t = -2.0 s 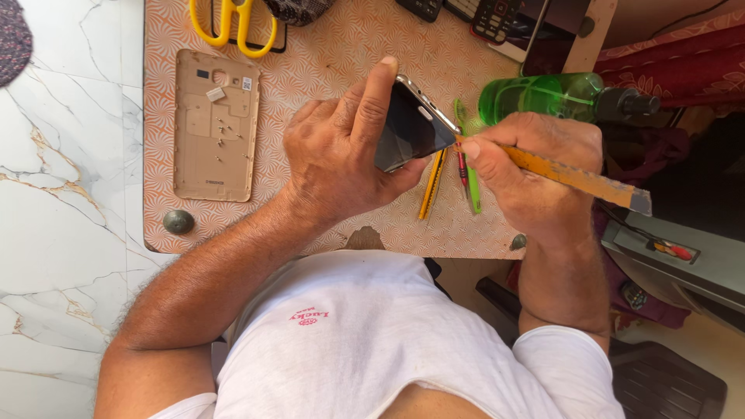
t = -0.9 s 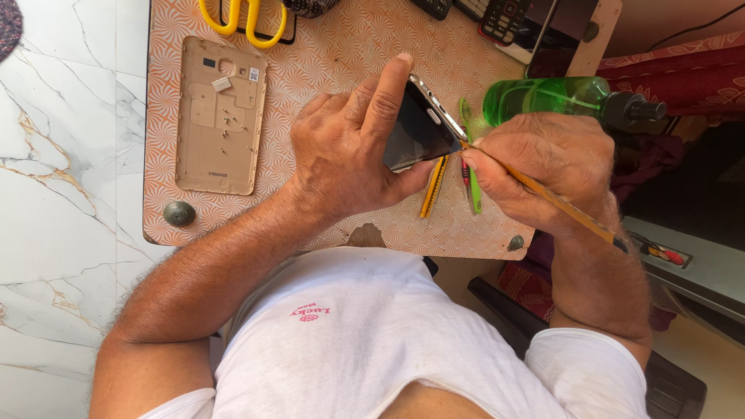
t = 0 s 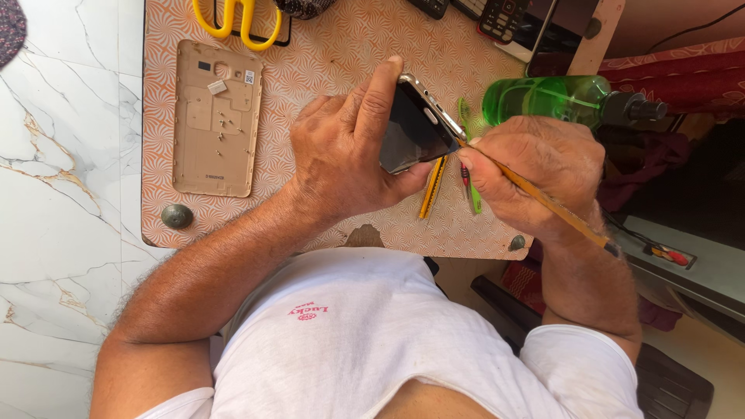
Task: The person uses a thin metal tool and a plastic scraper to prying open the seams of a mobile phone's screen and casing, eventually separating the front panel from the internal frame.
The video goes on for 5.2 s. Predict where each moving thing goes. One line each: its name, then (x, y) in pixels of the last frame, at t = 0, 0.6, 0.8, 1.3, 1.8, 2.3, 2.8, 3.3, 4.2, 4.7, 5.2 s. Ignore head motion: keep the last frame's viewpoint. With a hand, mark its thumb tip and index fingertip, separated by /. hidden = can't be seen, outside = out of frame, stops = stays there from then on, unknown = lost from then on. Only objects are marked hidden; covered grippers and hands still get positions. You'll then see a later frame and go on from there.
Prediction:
smartphone with loose black screen: (417, 123) (420, 124) (421, 123) (405, 109) (388, 95) (375, 94) (371, 91) (431, 84) (398, 100) (388, 103) (390, 95)
flat worn yellow metal blade: (539, 196) (536, 207) (534, 201) (594, 195) (577, 188) (577, 203) (493, 195) (550, 139) (551, 168) (551, 181) (506, 179)
left hand: (428, 157)/(389, 55) (430, 158)/(395, 54) (430, 156)/(395, 53) (418, 147)/(374, 37) (379, 87)/(330, 13) (349, 62)/(351, 41) (329, 48)/(362, 53) (366, 68)/(385, 108) (427, 129)/(359, 18) (403, 115)/(345, 31) (411, 109)/(346, 28)
right hand: (460, 151)/(482, 150) (461, 151)/(479, 152) (461, 151)/(481, 153) (496, 159)/(519, 158) (499, 176)/(510, 156) (506, 172)/(492, 163) (432, 171)/(435, 138) (495, 111)/(504, 120) unknown

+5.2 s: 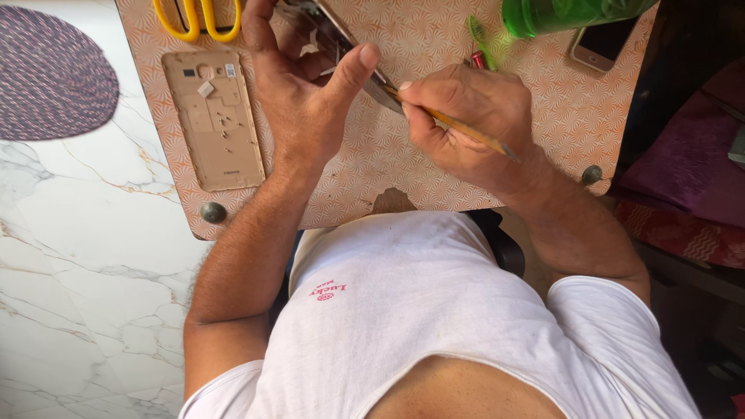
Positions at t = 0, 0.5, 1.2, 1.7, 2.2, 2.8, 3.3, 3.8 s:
smartphone with loose black screen: (347, 49) (360, 71) (376, 79) (376, 76) (377, 77) (377, 71) (385, 70) (388, 83)
flat worn yellow metal blade: (452, 122) (446, 133) (495, 117) (479, 80) stops
left hand: (370, 58)/outside (355, 40)/(311, 17) (360, 41)/(323, 33) (354, 49)/(319, 11) (364, 53)/outside (364, 62)/outside (363, 66)/(349, 16) (365, 70)/(349, 44)
right hand: (406, 98)/(410, 89) (423, 120)/(429, 109) (476, 139)/(481, 113) (490, 135)/(512, 93) (414, 141)/(388, 84) (413, 138)/(393, 66) (425, 134)/(398, 70) (430, 136)/(403, 83)

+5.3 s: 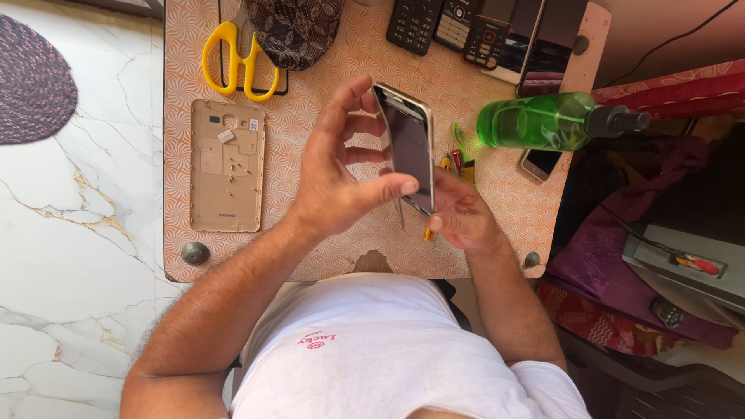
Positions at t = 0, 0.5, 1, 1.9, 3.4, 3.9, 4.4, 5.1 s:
smartphone with loose black screen: (407, 145) (414, 155) (404, 157) (398, 164) (389, 177) (384, 185) (381, 188) (380, 193)
left hand: (417, 190)/(365, 78) (425, 210)/(370, 97) (422, 197)/(393, 115) (397, 192)/(386, 129) (386, 187)/(376, 147) (393, 204)/(370, 157) (385, 208)/(373, 147) (371, 186)/(361, 164)
right hand: (434, 222)/(408, 171) (435, 231)/(407, 176) (421, 235)/(401, 173) (413, 251)/(401, 177) (407, 256)/(390, 184) (406, 256)/(384, 191) (411, 258)/(382, 194) (409, 260)/(383, 202)

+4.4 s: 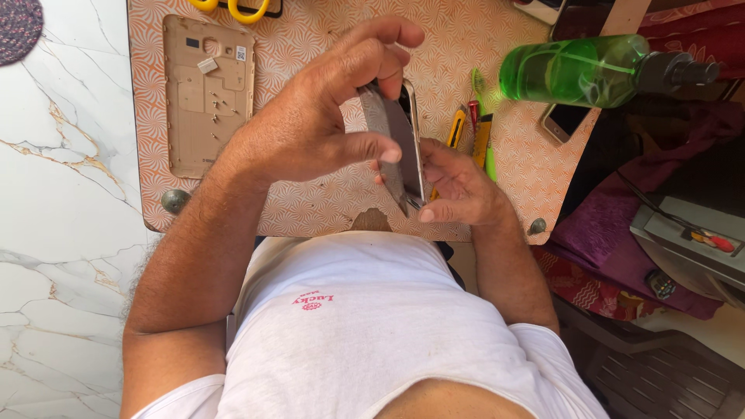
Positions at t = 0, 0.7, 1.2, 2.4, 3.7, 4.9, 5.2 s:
smartphone with loose black screen: (397, 142) (395, 149) (393, 148) (413, 155) (399, 140) (414, 155) (409, 159)
yellow utility knife: (453, 140) (453, 140) (453, 140) (462, 154) (451, 160) (451, 160) (455, 146)
left hand: (402, 167)/(394, 91) (386, 139)/(377, 112) (385, 145)/(379, 117) (394, 149)/(385, 123) (400, 140)/(402, 109) (396, 139)/(390, 123) (386, 136)/(388, 123)
right hand: (423, 223)/(394, 148) (421, 225)/(395, 158) (416, 209)/(405, 162) (462, 174)/(464, 157) (406, 153)/(414, 123) (455, 162)/(458, 149) (445, 158)/(455, 149)

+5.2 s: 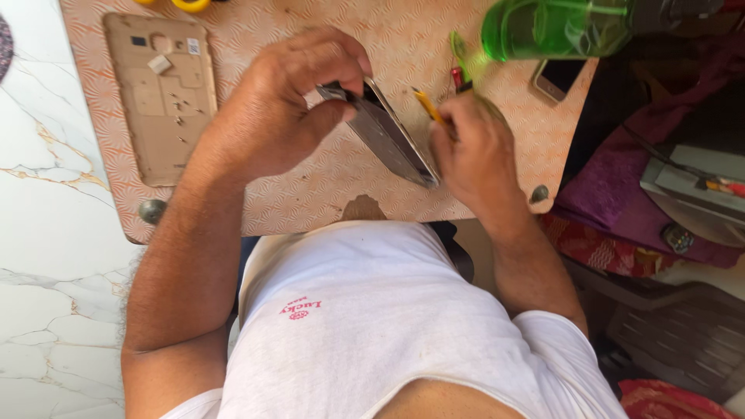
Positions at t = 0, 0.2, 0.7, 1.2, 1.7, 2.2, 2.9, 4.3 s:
smartphone with loose black screen: (384, 133) (388, 134) (396, 134) (398, 131) (396, 140) (402, 136) (400, 133) (398, 125)
flat worn yellow metal blade: (469, 100) (469, 100) (469, 100) (469, 100) (469, 100) (469, 100) (498, 126) (480, 135)
yellow utility knife: (433, 112) (433, 132) (428, 122) (417, 115) (442, 97) (422, 137) stops
thin metal needle: (450, 110) (448, 116) (442, 132) (442, 132) (442, 132) (442, 132) (442, 132) hidden
left hand: (357, 110)/(354, 96) (355, 114)/(352, 95) (366, 113)/(365, 96) (369, 113)/(368, 94) (365, 114)/(365, 99) (366, 113)/(359, 104) (368, 111)/(365, 97) (370, 97)/(362, 91)
right hand: (433, 126)/(442, 115) (441, 143)/(446, 123) (450, 143)/(450, 116) (472, 139)/(485, 134) (462, 114)/(470, 104) (472, 140)/(486, 124) (501, 150)/(510, 138) (449, 121)/(448, 106)

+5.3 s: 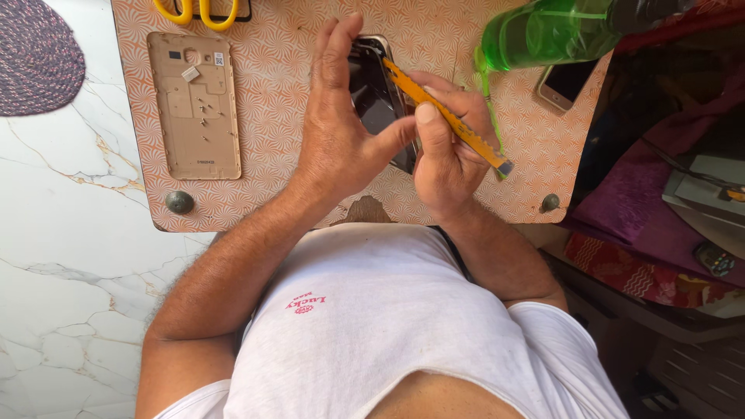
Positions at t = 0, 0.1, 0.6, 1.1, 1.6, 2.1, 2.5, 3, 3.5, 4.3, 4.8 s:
smartphone with loose black screen: (380, 102) (379, 101) (379, 106) (377, 108) (381, 109) (381, 109) (387, 109) (380, 109) (366, 120) (375, 133) (380, 136)
flat worn yellow metal blade: (447, 115) (449, 115) (456, 115) (438, 131) (423, 144) (421, 143) (434, 151) (428, 156) (412, 162) (414, 176) (418, 181)
left hand: (419, 125)/(348, 26) (420, 123)/(350, 29) (413, 126)/(346, 33) (415, 134)/(352, 30) (416, 135)/(358, 41) (418, 132)/(358, 42) (420, 136)/(362, 45) (409, 139)/(365, 41) (391, 85)/(342, 48) (395, 95)/(343, 50) (399, 96)/(356, 63)
right hand: (431, 110)/(431, 96) (431, 109)/(435, 91) (424, 101)/(435, 80) (419, 107)/(428, 94) (412, 116)/(415, 100) (412, 115)/(414, 100) (422, 123)/(427, 111) (416, 130)/(426, 118) (398, 136)/(402, 125) (406, 151)/(410, 142) (411, 161)/(414, 152)

